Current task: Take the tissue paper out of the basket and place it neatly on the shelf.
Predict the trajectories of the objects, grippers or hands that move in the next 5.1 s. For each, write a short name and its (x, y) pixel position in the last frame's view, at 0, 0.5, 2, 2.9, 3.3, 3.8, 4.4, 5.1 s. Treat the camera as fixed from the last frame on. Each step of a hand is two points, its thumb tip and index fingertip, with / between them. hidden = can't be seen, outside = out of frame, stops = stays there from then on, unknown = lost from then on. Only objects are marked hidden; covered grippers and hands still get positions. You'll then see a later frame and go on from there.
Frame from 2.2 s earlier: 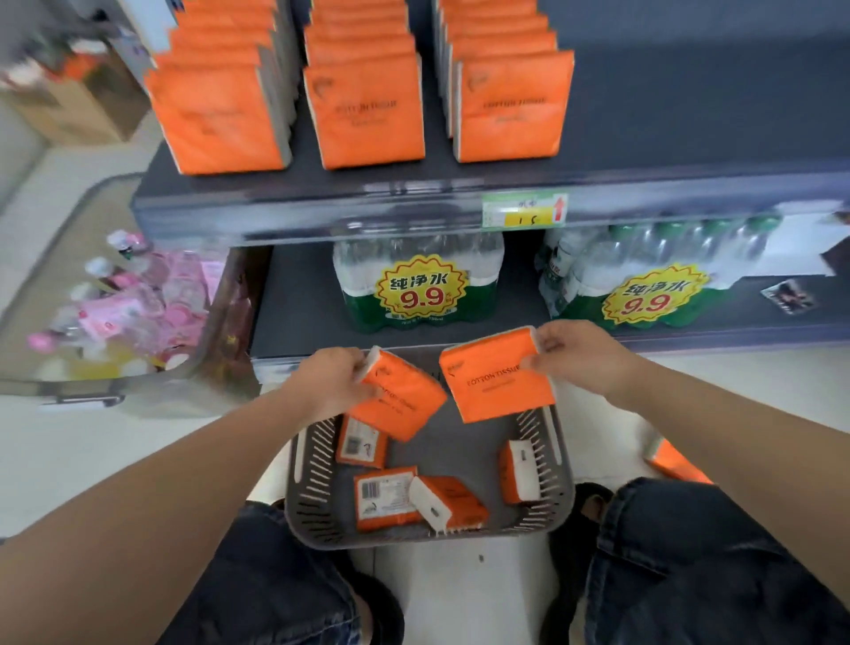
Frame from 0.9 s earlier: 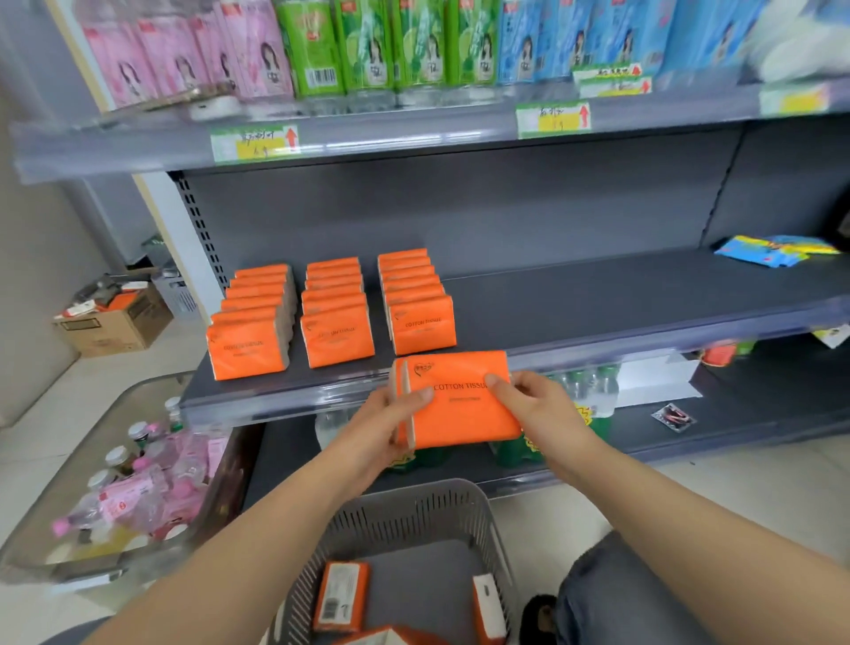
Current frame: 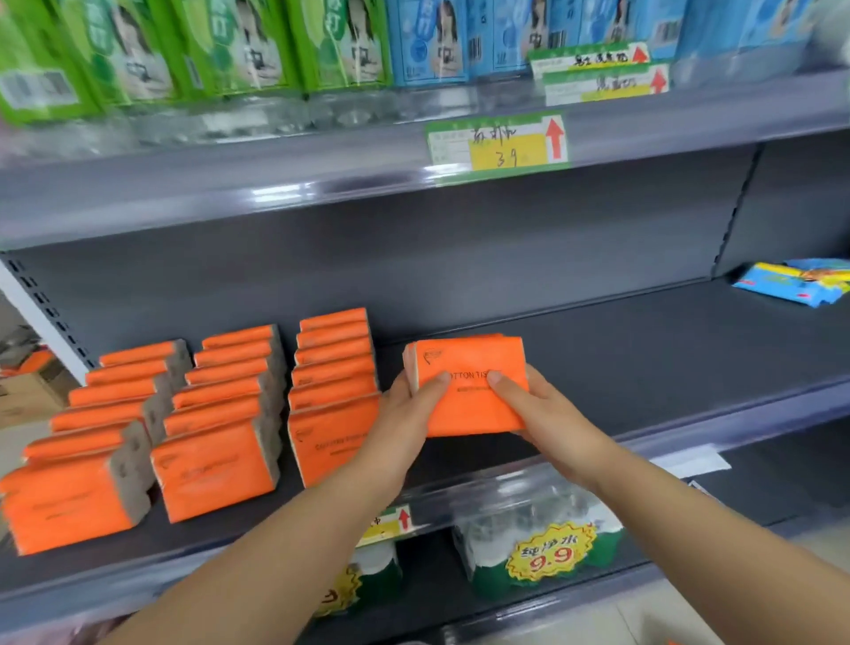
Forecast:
orange tissue pack: (410, 366) (438, 315) (421, 303) stops
orange tissue pack: (470, 386) (444, 360) (428, 342) (429, 326) (427, 338) stops
left hand: (454, 369)/(447, 356) (424, 348)/(422, 338) (412, 326)/(393, 319) (402, 347)/(393, 334) (324, 420)/(318, 386) (167, 627)/(168, 536) outside outside
right hand: (488, 369)/(478, 360) (464, 340)/(460, 326) (448, 321)/(448, 303) (419, 349)/(428, 319) (360, 408)/(366, 363) outside/(250, 534) outside outside

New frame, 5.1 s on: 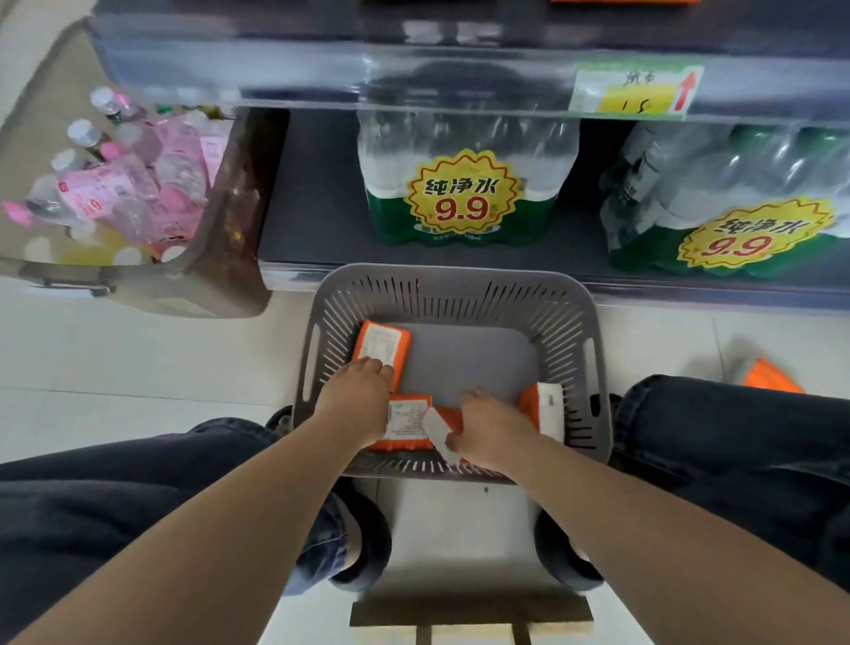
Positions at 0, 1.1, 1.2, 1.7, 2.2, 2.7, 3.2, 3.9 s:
orange tissue pack: (402, 420) (401, 418) (401, 418) (409, 407) (391, 370) (375, 322) (421, 269) (550, 96)
orange tissue pack: (446, 434) (478, 412) (479, 407) (484, 391) (475, 336) (471, 277) (502, 232) (645, 138)
left hand: (380, 404)/(388, 368) (405, 444)/(423, 383) (403, 442)/(424, 383) (408, 424)/(415, 391) (388, 358)/(383, 354) (367, 286)/(377, 296) (408, 245)/(426, 244) (654, 80)/(608, 114)
right hand: (448, 434)/(461, 401) (469, 422)/(476, 401) (469, 417)/(479, 395) (480, 381)/(491, 374) (488, 348)/(498, 315) (507, 309)/(508, 275) (536, 303)/(526, 255) (671, 255)/(644, 162)

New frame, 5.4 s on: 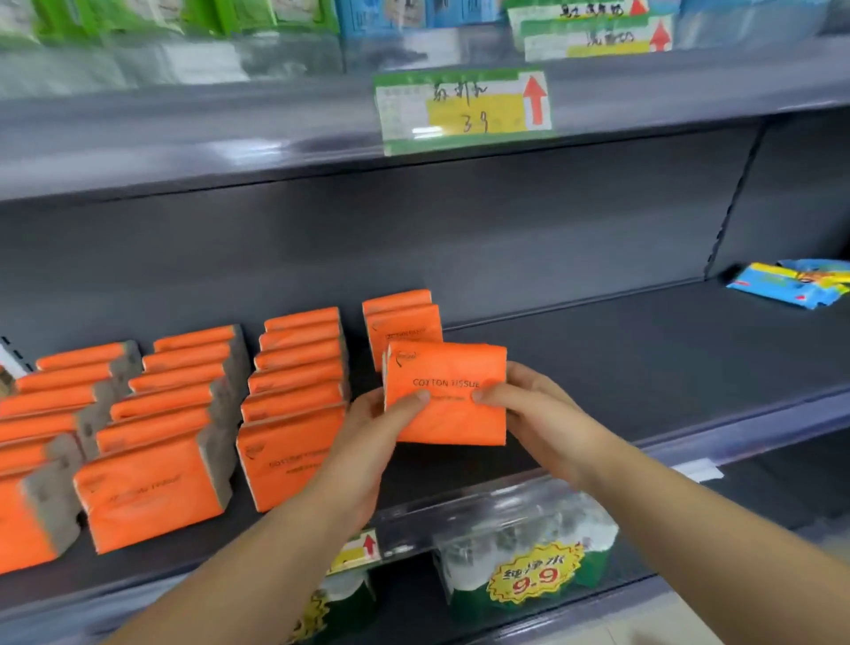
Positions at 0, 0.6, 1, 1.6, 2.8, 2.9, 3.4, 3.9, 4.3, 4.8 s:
orange tissue pack: (446, 394) (429, 372) (421, 366) (422, 370) stops
left hand: (430, 395)/(427, 387) (426, 377)/(414, 357) (418, 366)/(406, 345) (424, 357)/(405, 347) (395, 429)/(383, 368) (379, 448)/(362, 376) (236, 615)/(221, 491) outside outside outside
right hand: (473, 396)/(463, 372) (450, 377)/(440, 334) (442, 371)/(432, 328) (436, 371)/(434, 343) (416, 420)/(423, 348) (399, 439)/(407, 359) (283, 604)/(292, 478) outside outside outside

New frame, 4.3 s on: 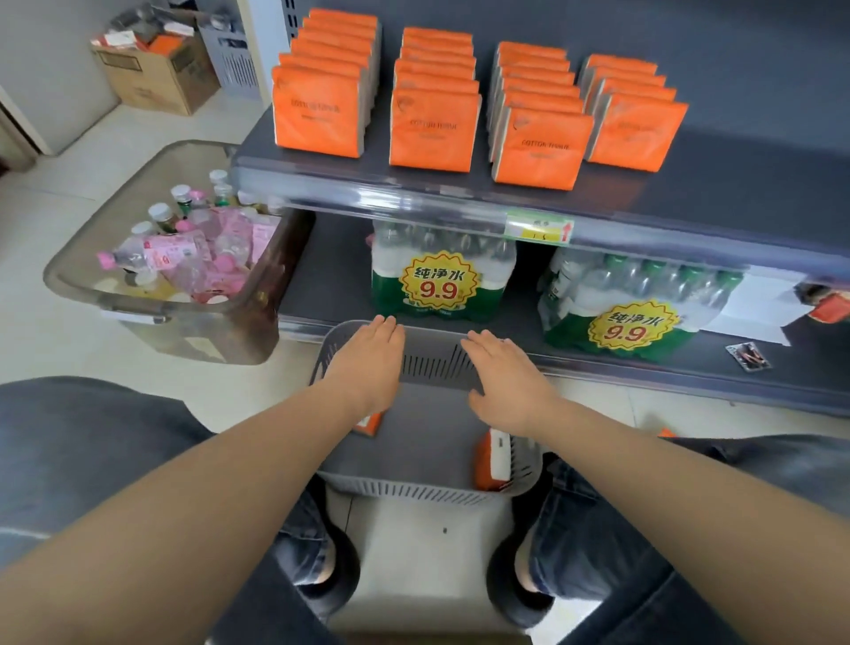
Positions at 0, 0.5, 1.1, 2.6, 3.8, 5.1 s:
orange tissue pack: (368, 422) (368, 422) (365, 397) (362, 401) (429, 293) hidden
orange tissue pack: (493, 459) (493, 459) (482, 470) (478, 452) (481, 286) (688, 187)
left hand: (391, 372)/(401, 315) (364, 414)/(372, 370) (366, 415)/(355, 381) (364, 409)/(355, 414) (442, 279)/(446, 279) (690, 146)/(635, 144)
right hand: (467, 387)/(460, 332) (474, 445)/(461, 402) (483, 462)/(468, 433) (473, 430)/(480, 426) (493, 282)/(496, 280) (739, 182)/(715, 185)

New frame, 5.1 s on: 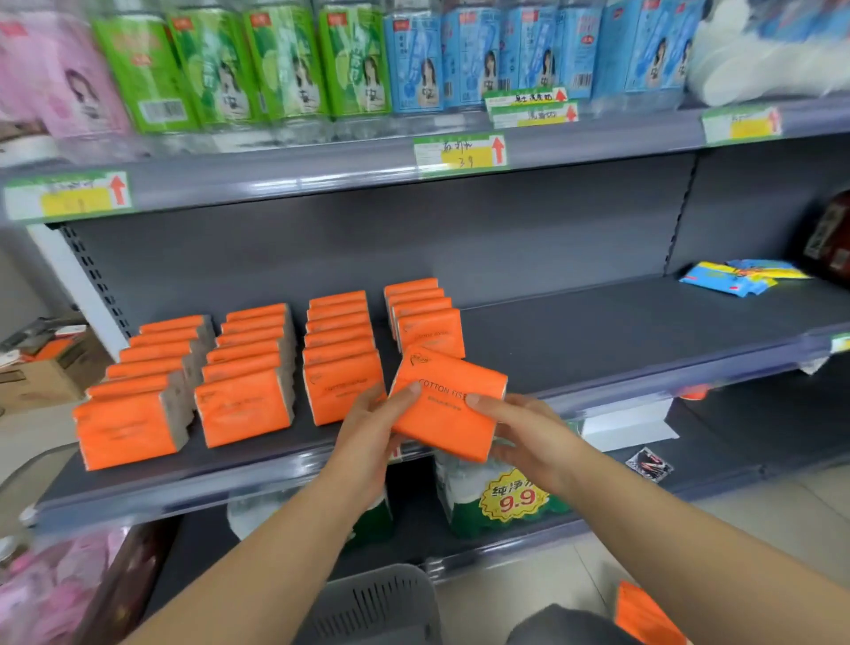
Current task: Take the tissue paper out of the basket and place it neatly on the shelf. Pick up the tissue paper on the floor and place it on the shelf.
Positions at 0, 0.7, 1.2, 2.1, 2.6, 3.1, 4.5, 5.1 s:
orange tissue pack: (448, 403) (453, 362) (446, 359) (450, 368) stops
left hand: (418, 386)/(399, 377) (446, 354)/(424, 345) (438, 352)/(416, 344) (441, 350)/(420, 323) (479, 364)/(459, 336) (504, 398)/(482, 356) (635, 580)/(646, 519) outside
right hand: (467, 401)/(463, 399) (462, 354)/(465, 332) (451, 353)/(456, 328) (464, 347)/(482, 312) (502, 364)/(502, 321) (529, 397)/(529, 341) (703, 627)/(697, 548) outside

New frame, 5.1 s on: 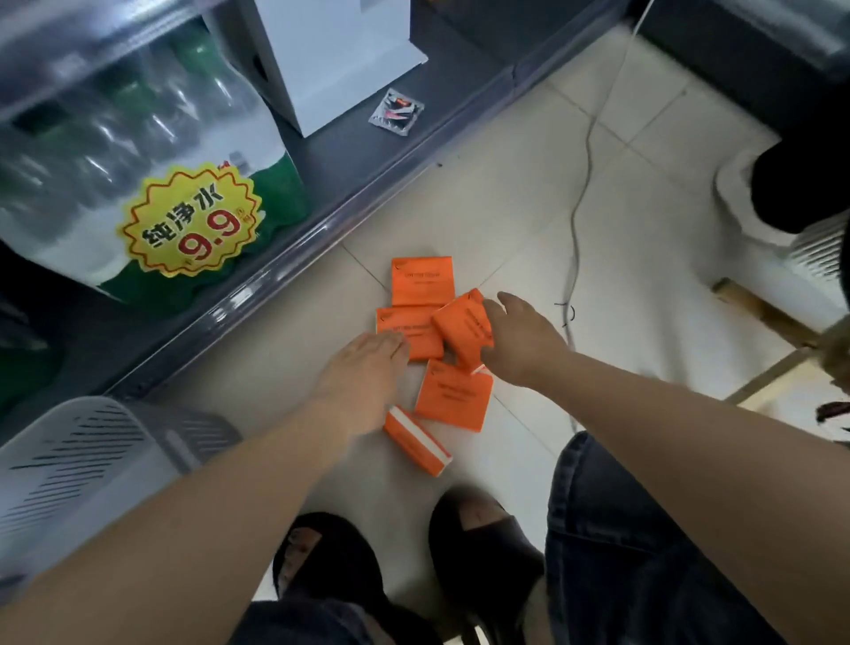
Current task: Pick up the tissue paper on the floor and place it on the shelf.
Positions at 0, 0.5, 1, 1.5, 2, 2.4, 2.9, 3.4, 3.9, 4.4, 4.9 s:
orange tissue pack: (417, 440) (417, 440) (419, 434) (404, 393) (346, 325) (225, 254) outside hidden hidden outside outside
orange tissue pack: (465, 326) (468, 327) (466, 334) (461, 302) (442, 225) (361, 175) (120, 45) outside outside outside outside
left hand: (385, 391)/(410, 329) (389, 427)/(416, 392) (392, 422)/(402, 410) (379, 397)/(373, 384) (308, 333)/(303, 317) (202, 200)/(218, 214) outside unknown
right hand: (482, 346)/(488, 293) (477, 343)/(496, 325) (469, 343)/(492, 335) (467, 308)/(488, 306) (457, 236)/(477, 228) (392, 177)/(384, 140) outside unknown

